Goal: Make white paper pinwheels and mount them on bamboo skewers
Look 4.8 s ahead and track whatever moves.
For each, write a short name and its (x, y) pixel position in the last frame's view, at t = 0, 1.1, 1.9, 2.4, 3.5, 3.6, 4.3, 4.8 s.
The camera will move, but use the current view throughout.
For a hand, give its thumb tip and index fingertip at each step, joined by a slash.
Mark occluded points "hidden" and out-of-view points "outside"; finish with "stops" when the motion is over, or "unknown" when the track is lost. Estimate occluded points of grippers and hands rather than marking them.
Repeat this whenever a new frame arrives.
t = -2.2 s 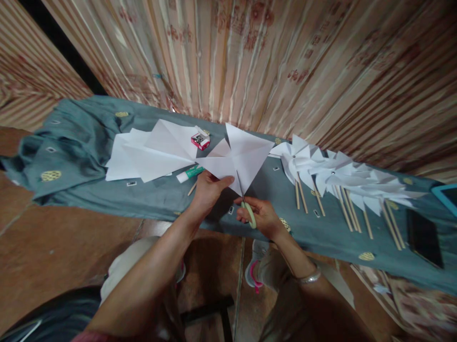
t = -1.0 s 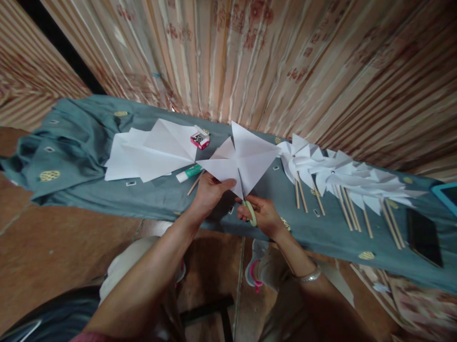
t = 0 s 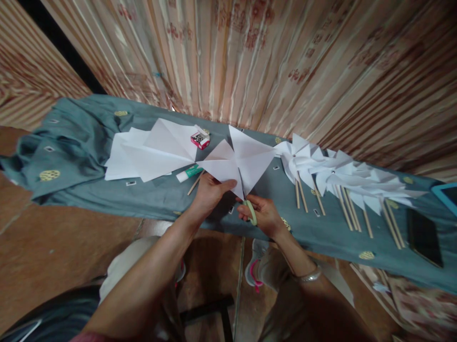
white paper square with diagonal slits: (236, 160) (232, 159) (251, 178) (253, 173) (217, 156) stops
scissors with pale green handles: (246, 201) (244, 204) (294, 175) (293, 176) (246, 204) stops
left hand: (239, 182)/(234, 177) (234, 178)/(228, 175) (238, 195)/(240, 187) (232, 176)/(237, 178) (227, 171)/(218, 156) (229, 172)/(220, 157) stops
right hand: (234, 209)/(236, 206) (234, 216)/(235, 212) (287, 176)/(279, 175) (274, 181)/(278, 177) (247, 211)/(235, 214) (247, 212)/(235, 213) (241, 210)/(234, 212) (240, 210)/(234, 211)

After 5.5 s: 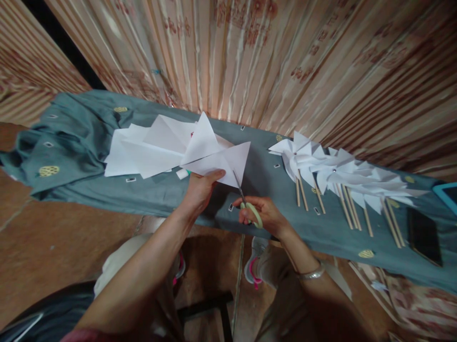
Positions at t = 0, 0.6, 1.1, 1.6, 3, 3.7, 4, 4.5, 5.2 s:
white paper square with diagonal slits: (216, 154) (216, 153) (220, 157) (220, 156) (226, 162) stops
left hand: (229, 171)/(220, 153) (229, 171)/(218, 152) (231, 174)/(225, 161) (231, 174)/(223, 159) (235, 179)/(227, 168) (234, 179)/(228, 168) (235, 180)/(228, 166) (235, 180)/(229, 170) (236, 181)/(230, 171)

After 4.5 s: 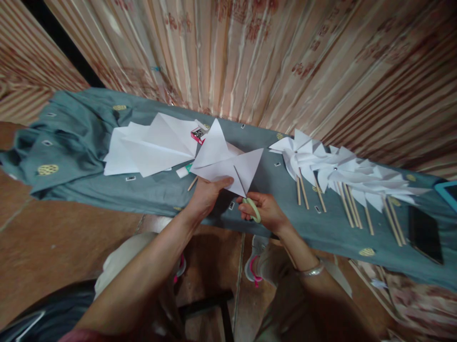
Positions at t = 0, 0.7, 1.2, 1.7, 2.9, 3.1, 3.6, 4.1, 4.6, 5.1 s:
scissors with pale green handles: (246, 198) (246, 198) (246, 198) (246, 198) (247, 200) (247, 200) (246, 198) (246, 199) (245, 199) (275, 201)
right hand: (234, 210)/(239, 206) (234, 211)/(237, 205) (236, 207)/(237, 203) (235, 208)/(238, 204) (234, 211)/(237, 206) (234, 211)/(238, 207) (232, 209)/(236, 206) (232, 209)/(234, 206) (232, 209)/(234, 206) (267, 209)/(269, 198)

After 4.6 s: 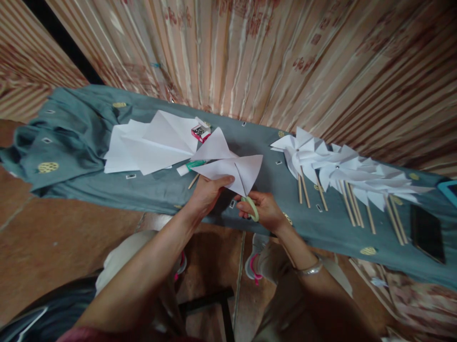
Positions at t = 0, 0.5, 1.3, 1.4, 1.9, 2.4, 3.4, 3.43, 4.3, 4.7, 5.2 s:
white paper square with diagonal slits: (228, 161) (224, 157) (234, 178) stops
scissors with pale green handles: (246, 197) (276, 199) (286, 184) stops
green and white glue stick: (192, 165) (192, 165) (192, 165) (192, 165) (192, 165) (193, 162) (240, 168) (241, 168) (256, 168) (247, 170) (243, 173)
white glue stick cap: (182, 170) (182, 170) (182, 170) (182, 170) (182, 170) (194, 172) (225, 179) (227, 178) (233, 202) stops
left hand: (237, 178)/(230, 170) (230, 176)/(225, 161) (238, 188)/(235, 179) (238, 189)/(234, 179) (224, 187)/(215, 161) (185, 171)/(192, 158) (232, 182)/(230, 192) (233, 183)/(231, 193) (232, 208)/(238, 198) (230, 208)/(235, 199) (233, 208)/(239, 202)
right hand: (233, 207)/(235, 204) (268, 207)/(270, 197) (249, 205)/(246, 185) (247, 205)/(239, 187) (257, 195)/(244, 184) (203, 164)/(194, 159) (241, 160)/(239, 166) (246, 158)/(243, 164) (249, 169)/(249, 168) (239, 174)/(240, 171) (236, 181)/(235, 174)

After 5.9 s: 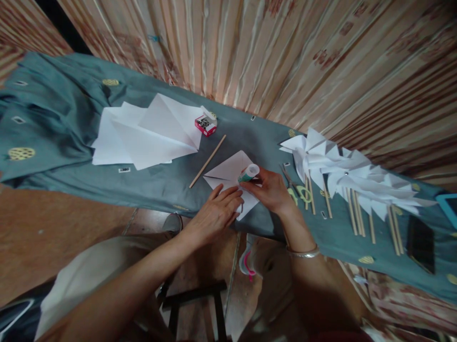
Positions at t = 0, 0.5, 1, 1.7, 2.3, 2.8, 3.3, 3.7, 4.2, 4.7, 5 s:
green and white glue stick: (248, 174) (248, 169) (248, 171) (251, 174) (251, 175) (249, 175) (280, 159) (265, 170) (257, 174) (247, 175) (241, 177)
white glue stick cap: (239, 209) (239, 209) (239, 209) (239, 209) (239, 208) (239, 209) (239, 209) (231, 186) (230, 184) (226, 182) (220, 185)
left hand: (239, 211)/(244, 206) (238, 212)/(244, 207) (239, 212)/(243, 206) (238, 212)/(243, 206) (238, 212)/(243, 206) (238, 212)/(243, 207) (240, 213)/(245, 206) (237, 193)/(238, 179) (239, 192)/(233, 181) (235, 188)/(229, 179) (232, 191)/(226, 183)
right hand: (241, 183)/(240, 178) (238, 177)/(243, 178) (240, 179)/(244, 178) (243, 183)/(244, 179) (243, 185)/(243, 180) (241, 184)/(242, 179) (274, 159)/(272, 164) (262, 173)/(259, 168) (252, 179)/(251, 174) (240, 181)/(240, 177) (233, 183)/(234, 179)

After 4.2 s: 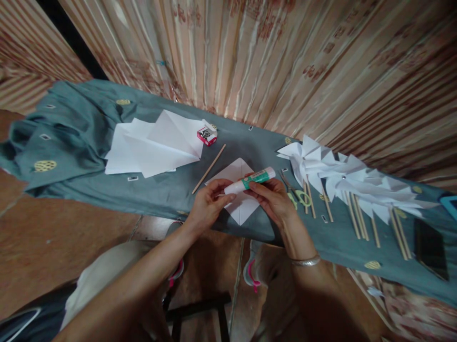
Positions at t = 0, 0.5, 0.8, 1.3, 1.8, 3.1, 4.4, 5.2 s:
white paper square with diagonal slits: (240, 193) (240, 193) (240, 193) (240, 193) (242, 191) (246, 180) (245, 176) (243, 174)
green and white glue stick: (256, 179) (246, 180) (241, 183) (201, 170) (196, 165) stops
white glue stick cap: (231, 189) (227, 187) (221, 190) (186, 174) (181, 171) stops
left hand: (238, 196)/(233, 186) (235, 192)/(230, 184) (232, 195)/(226, 188) (190, 179)/(189, 172) (226, 206)/(234, 198) (238, 208)/(248, 204) (240, 209)/(251, 197) (242, 211)/(254, 188)
right hand: (250, 183)/(249, 179) (239, 185)/(240, 182) (233, 187)/(234, 184) (247, 219)/(247, 198) (244, 226)/(244, 209) (249, 201)/(249, 196) (250, 194)/(244, 195) (251, 194)/(245, 195)

